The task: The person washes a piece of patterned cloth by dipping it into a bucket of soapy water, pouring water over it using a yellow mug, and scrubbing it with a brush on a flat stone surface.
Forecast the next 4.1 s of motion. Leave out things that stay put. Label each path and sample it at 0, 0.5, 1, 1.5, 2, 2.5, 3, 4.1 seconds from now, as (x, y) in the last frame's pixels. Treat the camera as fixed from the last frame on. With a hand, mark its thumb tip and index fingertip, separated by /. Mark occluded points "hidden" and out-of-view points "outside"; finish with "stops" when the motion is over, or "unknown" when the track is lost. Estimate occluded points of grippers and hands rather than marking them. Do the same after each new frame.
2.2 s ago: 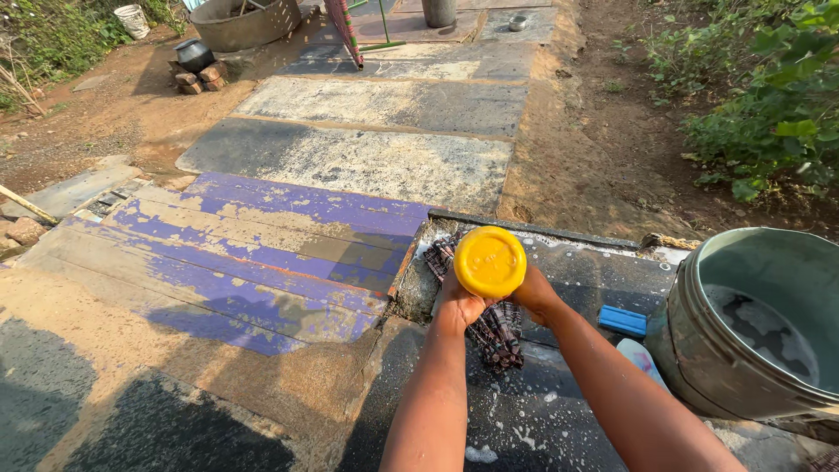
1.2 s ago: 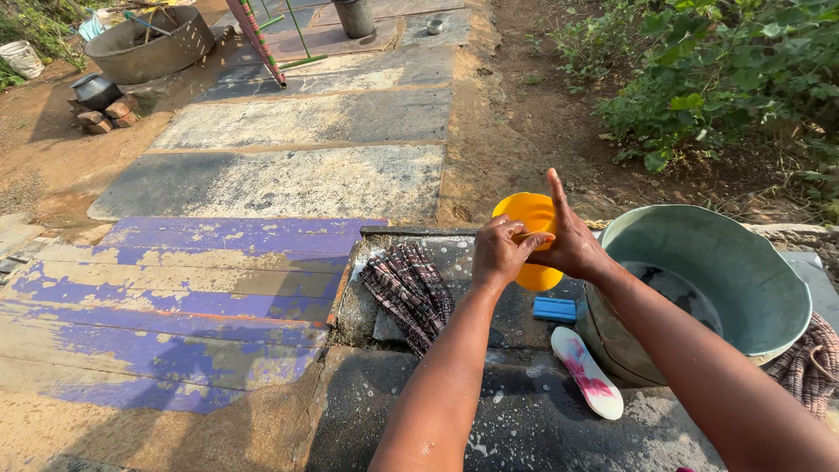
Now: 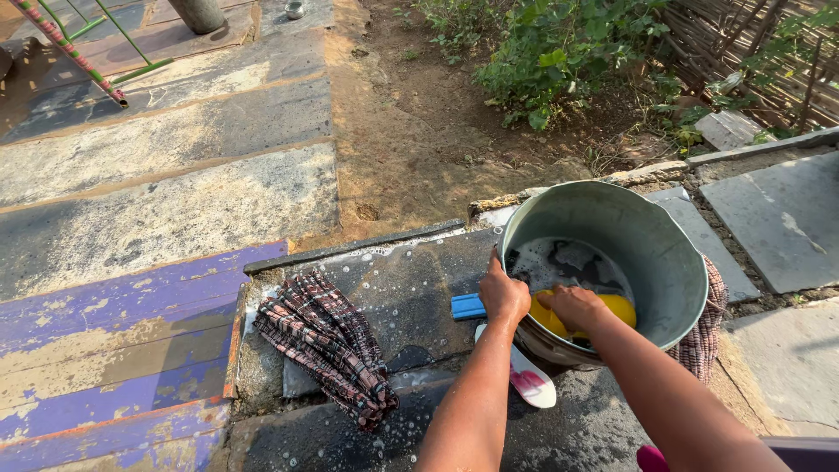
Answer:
yellow plastic mug: (587, 313) (590, 321) (588, 321) (560, 260) (486, 198) (361, 296) (297, 333) (438, 397)
dark patterned woven cloth: (328, 345) (328, 345) (328, 345) (328, 345) (328, 345) (328, 345) (328, 345) (297, 342)
grey-green plastic bucket: (603, 273) (591, 291) (587, 296) (604, 280) (580, 273) stops
left hand: (512, 280)/(495, 243) (490, 303)/(477, 263) (483, 309)/(470, 271) (504, 290)/(487, 261) (491, 304)/(434, 270) (348, 372)/(281, 324) (247, 402)/(197, 370) (352, 343)/(345, 333)
right hand: (570, 323)/(543, 305) (550, 322)/(540, 317) (547, 325)/(537, 320) (559, 272)/(585, 257) (469, 232)/(500, 212) (336, 312)/(347, 317) (307, 324)/(305, 329) (310, 410)/(334, 388)

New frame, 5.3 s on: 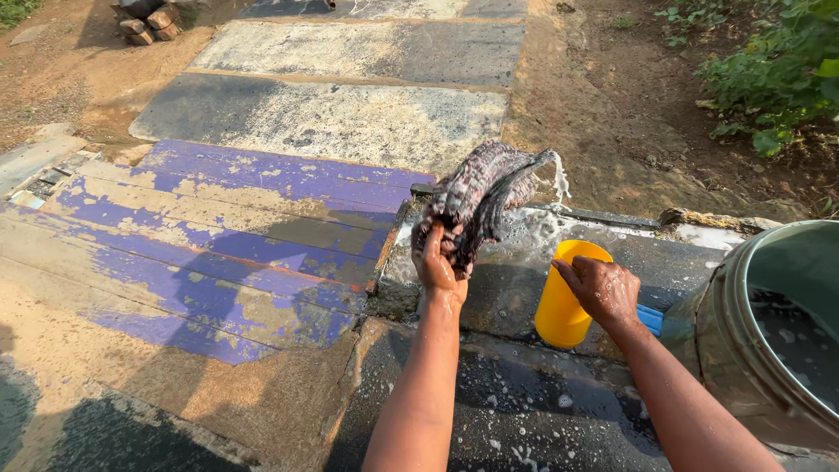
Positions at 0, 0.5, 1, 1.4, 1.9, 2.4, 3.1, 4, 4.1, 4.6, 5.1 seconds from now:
yellow plastic mug: (569, 295) (535, 368) (487, 298) (698, 205) (776, 327) stops
dark patterned woven cloth: (480, 199) (490, 268) (501, 268) (501, 268) (501, 268) (495, 269) (494, 289) (473, 300) (471, 297) (501, 309) (514, 277)
left hand: (437, 231)/(442, 223) (484, 304)/(487, 304) (492, 270)/(502, 266) (575, 254)/(575, 249) (699, 267)/(703, 235) (494, 313)/(457, 297) (508, 338)/(504, 347) (489, 334)/(501, 339) (485, 322)/(506, 336) (507, 295)/(511, 296) (456, 286)/(477, 264)
right hand: (557, 267)/(577, 279) (516, 290)/(516, 304) (536, 239)/(522, 251) (727, 180)/(753, 206) (735, 236)/(766, 202) (521, 321)/(528, 300) (506, 326)/(512, 328) (497, 331)/(492, 349) (497, 318)/(490, 346) (540, 320)/(564, 270) (561, 284)/(552, 240)

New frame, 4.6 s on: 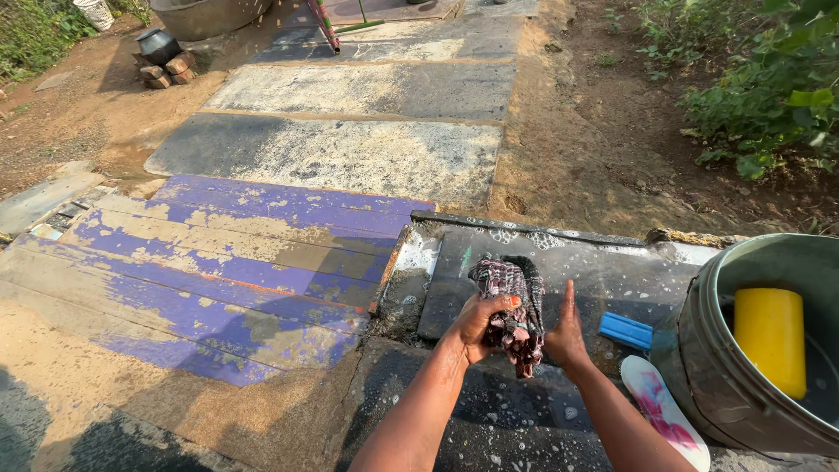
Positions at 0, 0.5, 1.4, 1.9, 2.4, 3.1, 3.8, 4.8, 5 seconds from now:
dark patterned woven cloth: (509, 308) (521, 282) (539, 256) (554, 247) (545, 234) (530, 251) outside outside outside
left hand: (515, 299)/(519, 301) (467, 293)/(486, 273) (523, 187)/(536, 159) (544, 332)/(532, 293) (559, 310)/(514, 265) (574, 315)/(543, 289) outside/(805, 252) outside outside
right hand: (549, 329)/(571, 281) (568, 293)/(557, 250) (522, 314)/(519, 293) (541, 284)/(536, 263) (531, 277)/(529, 270) (532, 292)/(558, 263) outside outside outside

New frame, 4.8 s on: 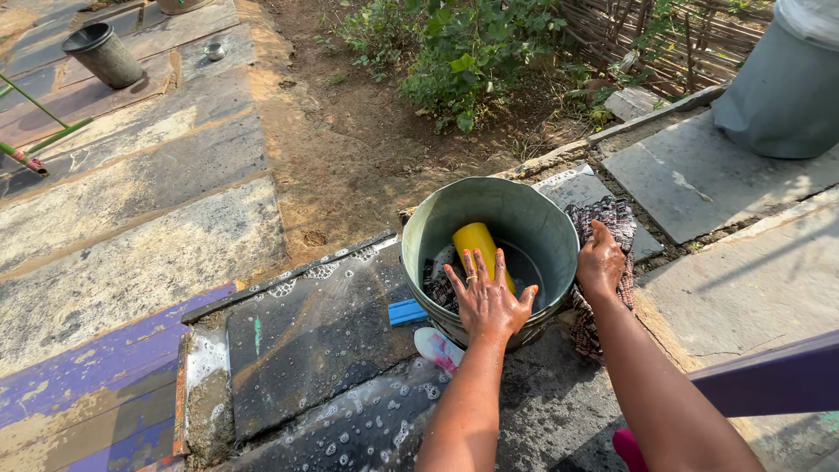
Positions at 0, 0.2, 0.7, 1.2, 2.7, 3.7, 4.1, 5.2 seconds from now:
dark patterned woven cloth: (608, 262) (578, 244) stops
dark patterned woven cloth: (442, 285) (442, 285) (442, 285) (442, 285) (468, 309) (461, 291) (459, 276) (479, 303)
grey-green plastic bucket: (489, 262) (489, 262) (489, 262) (489, 262) (501, 259) (517, 273) (514, 267) (517, 262)
left hand: (535, 286)/(496, 246) (532, 292)/(496, 250) (525, 295)/(499, 246) (503, 278)/(483, 252) (429, 305)/(410, 252) (426, 311)/(410, 260) (427, 302)/(406, 255) (424, 296)/(400, 247)
right hand: (593, 236)/(596, 219) (540, 241)/(550, 222) (525, 246)/(527, 231) (525, 250)/(528, 243) (429, 298)/(430, 266) (429, 297)/(433, 271) (435, 297)/(440, 275) (457, 279)/(450, 259)

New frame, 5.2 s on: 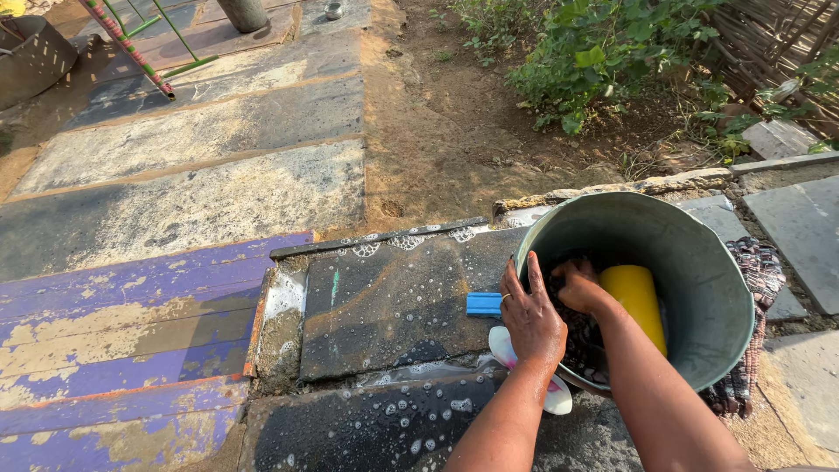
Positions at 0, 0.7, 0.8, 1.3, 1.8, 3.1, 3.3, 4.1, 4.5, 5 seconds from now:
dark patterned woven cloth: (581, 330) (575, 343) (576, 336) (579, 336) (568, 317) (578, 331) (559, 278) (395, 195) (363, 324) (375, 318)
grey-green plastic bucket: (634, 298) (640, 309) (640, 310) (634, 300) (644, 304) (644, 298) (634, 285) (599, 291) stops
left hand: (537, 309)/(527, 251) (535, 321)/(531, 262) (534, 323)/(530, 262) (533, 323)/(527, 258) (531, 321)/(530, 257) (539, 318)/(525, 263) (549, 305)/(520, 258) (387, 249)/(343, 234) (335, 396)/(318, 378) (394, 399)/(380, 367)
right hand: (557, 297)/(552, 273) (552, 336)/(546, 313) (547, 318)/(541, 293) (552, 316)/(545, 293) (544, 324)/(544, 293) (533, 312)/(540, 277) (557, 286)/(561, 250) (421, 190)/(422, 104) (423, 308)/(417, 284) (437, 343)/(432, 318)

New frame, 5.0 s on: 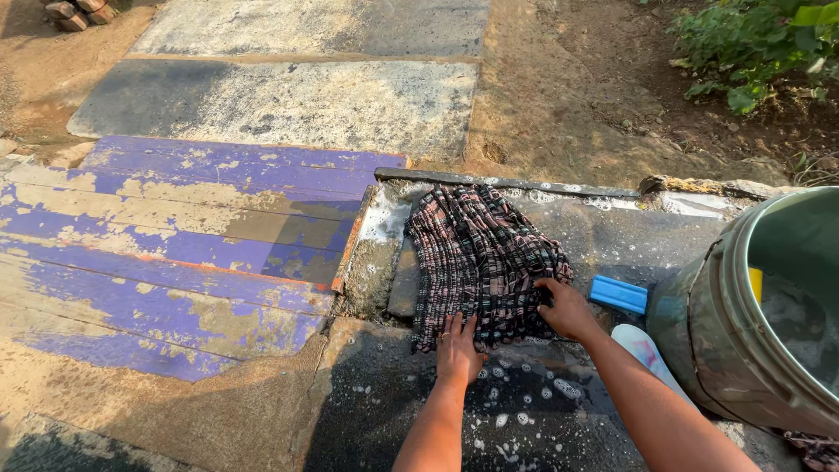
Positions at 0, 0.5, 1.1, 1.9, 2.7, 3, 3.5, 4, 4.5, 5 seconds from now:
dark patterned woven cloth: (482, 266) (485, 257) (496, 282) (429, 253) (426, 223) (473, 226) (487, 265) (487, 258) stops
blue soap bar: (619, 295) (619, 295) (619, 295) (619, 295) (619, 295) (619, 295) (615, 271) (612, 248) (608, 224) (520, 272)
left hand: (480, 354)/(470, 316) (462, 317)/(461, 311) (469, 259)/(465, 249) (323, 166)/(322, 166) (273, 184)/(272, 163) (363, 265)/(373, 257) (469, 341)/(470, 307) (470, 331)/(485, 295) (474, 329)/(485, 296) (449, 315)/(442, 297)
right hand: (539, 309)/(539, 282) (523, 326)/(525, 280) (506, 318)/(554, 265) (503, 290)/(494, 245) (582, 139)/(578, 123) (587, 240)/(566, 230) (612, 285)/(613, 279) (612, 284)/(601, 256) (622, 238)/(629, 204) (531, 297)/(539, 264)

